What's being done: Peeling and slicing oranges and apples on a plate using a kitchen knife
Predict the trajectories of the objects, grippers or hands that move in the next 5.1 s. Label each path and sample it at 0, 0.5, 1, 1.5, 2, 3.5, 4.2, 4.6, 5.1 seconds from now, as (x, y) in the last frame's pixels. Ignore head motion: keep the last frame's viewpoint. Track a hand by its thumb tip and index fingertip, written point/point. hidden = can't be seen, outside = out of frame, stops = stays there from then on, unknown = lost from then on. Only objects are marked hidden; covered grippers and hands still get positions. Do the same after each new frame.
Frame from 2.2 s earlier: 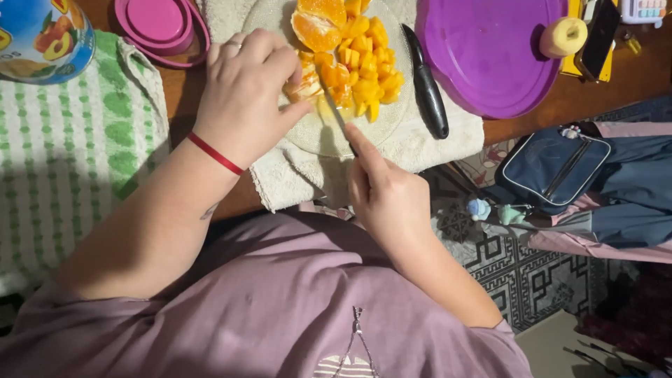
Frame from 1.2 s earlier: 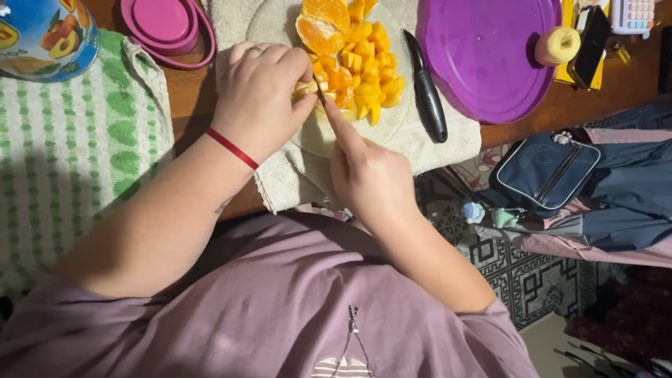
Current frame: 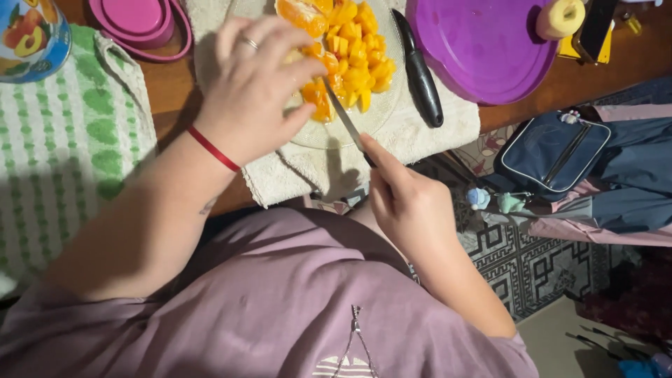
kitchen knife with steel blade: (356, 136) (363, 142) (336, 139) (323, 132) (344, 141) (329, 111) (352, 128) (335, 119) (317, 125)
small peeled orange portion: (313, 97) (305, 103) (298, 102) (299, 91) (289, 70) (289, 56) (270, 59) stops
left hand: (315, 102)/(323, 73) (302, 96)/(296, 96) (301, 92)/(289, 90) (294, 89)/(284, 91) (274, 77)/(294, 55) (306, 73)/(298, 82) (246, 51)/(262, 27) (265, 64)/(257, 54) (270, 77)/(258, 50)
right hand: (380, 175)/(365, 138) (386, 179)/(374, 146) (360, 185)/(348, 145) (345, 170)/(331, 132) (370, 179)/(353, 144) (347, 153)/(336, 115) (378, 168)/(364, 129) (361, 160)/(348, 123) (342, 162)/(327, 126)

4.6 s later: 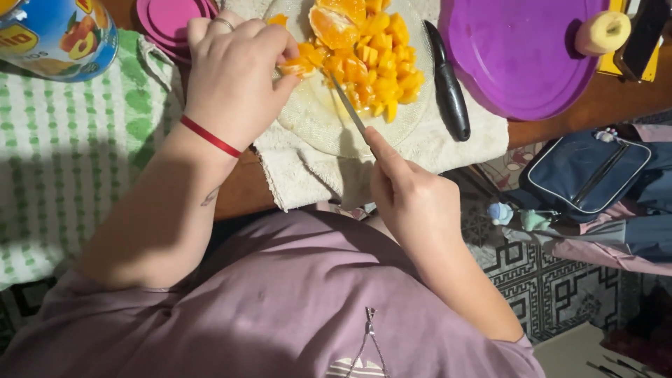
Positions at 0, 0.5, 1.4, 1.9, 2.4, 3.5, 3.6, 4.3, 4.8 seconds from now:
kitchen knife with steel blade: (360, 126) (342, 132) (327, 109) (336, 125) (333, 130) (359, 106) (361, 126) (366, 118) (346, 94)
small peeled orange portion: (299, 62) (299, 66) (311, 61) (313, 65) hidden hidden hidden hidden hidden
peeled orange half: (335, 23) (335, 23) (335, 23) (335, 23) (339, 28) (305, 66) (312, 81) (322, 95) (322, 94)
left hand: (295, 69)/(288, 59) (299, 81)/(290, 56) (303, 74)/(295, 82) (297, 69)/(297, 78) (317, 23)/(353, 16) (312, 71)/(322, 51) (307, 88)/(325, 63) (331, 114)/(322, 78) (332, 104)/(320, 86)
right hand: (384, 169)/(373, 131) (364, 169)/(353, 133) (345, 147)/(333, 106) (357, 169)/(345, 130) (350, 175)/(346, 132) (371, 158)/(368, 111) (375, 169)/(374, 124) (381, 162)/(379, 123) (354, 144)/(354, 99)

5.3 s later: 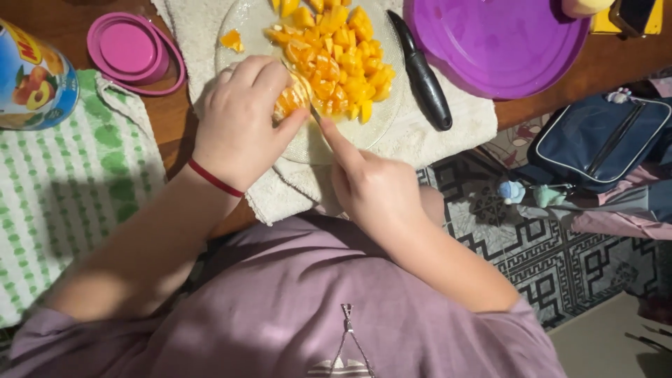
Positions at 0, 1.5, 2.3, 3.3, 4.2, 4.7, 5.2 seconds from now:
kitchen knife with steel blade: (318, 118) (309, 107) (324, 143) (295, 103) (308, 120) (306, 110) (289, 106)
peeled orange half: (291, 94) (279, 92) (275, 77) (273, 83) (278, 85) (272, 87) (271, 87)
left hand: (301, 109)/(278, 92) (292, 108)/(270, 82) (288, 94)/(262, 71) (278, 102)/(262, 83) (278, 103)/(264, 86) (281, 105)/(254, 79) (280, 103)/(258, 82)
right hand: (337, 164)/(327, 122) (329, 147)/(315, 108) (344, 179)/(332, 141) (315, 142)/(297, 102) (327, 157)/(313, 118) (328, 150)/(311, 115) (312, 145)/(295, 108)

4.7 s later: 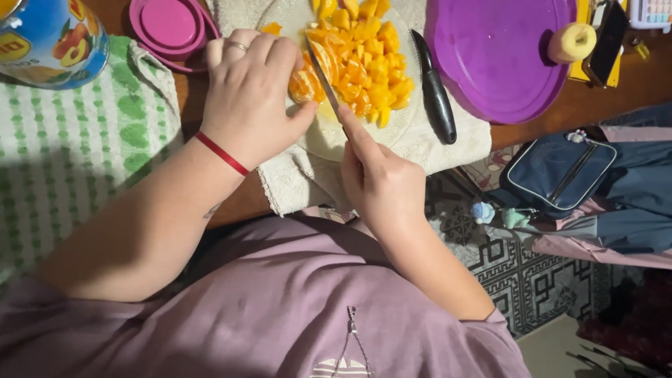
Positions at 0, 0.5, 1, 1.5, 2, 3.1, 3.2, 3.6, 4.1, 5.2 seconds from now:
kitchen knife with steel blade: (337, 107) (320, 102) (326, 115) (330, 129) (345, 144) (339, 136) (334, 132) (334, 124) (362, 144) (366, 140)
peeled orange half: (306, 82) (304, 81) (305, 82) (308, 79) (309, 80) (299, 97) (299, 99) (296, 106) (299, 91) (316, 93)
left hand: (311, 100)/(292, 72) (309, 98)/(294, 74) (308, 98)/(299, 75) (309, 97)/(298, 75) (300, 94)/(299, 77) (288, 106)/(293, 95) (288, 107)/(291, 98) (293, 112)/(288, 105) (287, 94)/(293, 87) (320, 119)/(310, 71)
right hand: (351, 147)/(344, 112) (335, 142)/(326, 104) (343, 154)/(332, 115) (342, 170)/(336, 129) (363, 185)/(355, 146) (355, 177)/(349, 140) (351, 171)/(344, 134) (347, 161)/(344, 124) (374, 180)/(374, 147) (377, 186)/(375, 143)

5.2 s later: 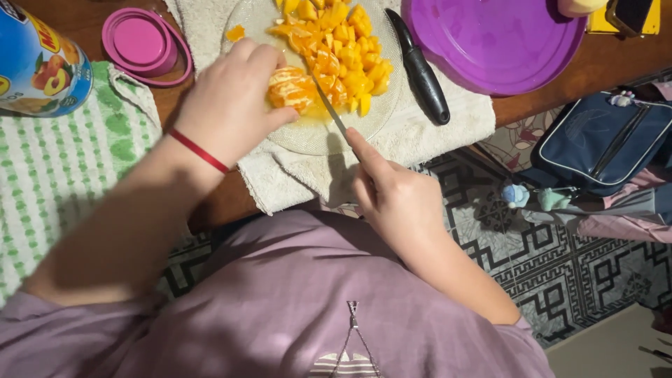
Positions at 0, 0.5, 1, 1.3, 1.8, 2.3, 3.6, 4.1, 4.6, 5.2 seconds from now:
kitchen knife with steel blade: (343, 130) (333, 120) (335, 110) (320, 107) (310, 94) (315, 112) (320, 116) (310, 106) (304, 101) (312, 128)
peeled orange half: (290, 89) (286, 91) (284, 84) (285, 85) (288, 79) (291, 77) (278, 79) (282, 87) (282, 78) (279, 81)
left hand: (297, 115)/(281, 68) (295, 111)/(275, 82) (289, 97)/(275, 72) (294, 97)/(279, 73) (293, 90)/(275, 76) (296, 91)/(277, 74) (290, 99)/(262, 74) (290, 97)/(270, 78) (292, 91)/(269, 74) (288, 87)/(271, 71)
right hand: (362, 177)/(352, 133) (355, 164)/(342, 123) (356, 154)/(343, 111) (340, 152)/(328, 109) (325, 138)/(314, 96) (330, 151)/(321, 112) (340, 158)/(328, 119) (333, 154)/(319, 109) (323, 144)/(309, 102) (329, 169)/(319, 130)

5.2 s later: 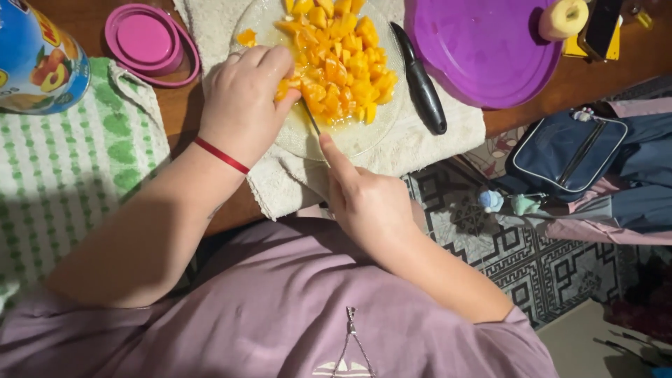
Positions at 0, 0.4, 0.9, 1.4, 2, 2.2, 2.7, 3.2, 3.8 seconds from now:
kitchen knife with steel blade: (319, 134) (334, 135) (333, 132) (334, 141) (328, 147) (319, 140) (327, 146) (330, 152) (331, 133)
peeled orange half: (287, 87) (282, 86) (283, 87) (289, 99) (301, 106) (301, 112) stops
left hand: (294, 93)/(280, 76) (294, 110)/(274, 76) (269, 91)/(265, 87) (288, 112)/(280, 98) (298, 116)/(282, 116) (298, 113)/(283, 118) (302, 116)/(290, 114) (300, 109)/(288, 108) (299, 114)/(292, 113)
right hand: (334, 175)/(326, 137) (353, 176)/(344, 138) (353, 170)/(341, 133) (353, 179)/(344, 142) (346, 186)/(336, 149) (336, 176)/(325, 140) (345, 182)/(335, 146) (351, 190)/(338, 154) (352, 168)/(339, 134)

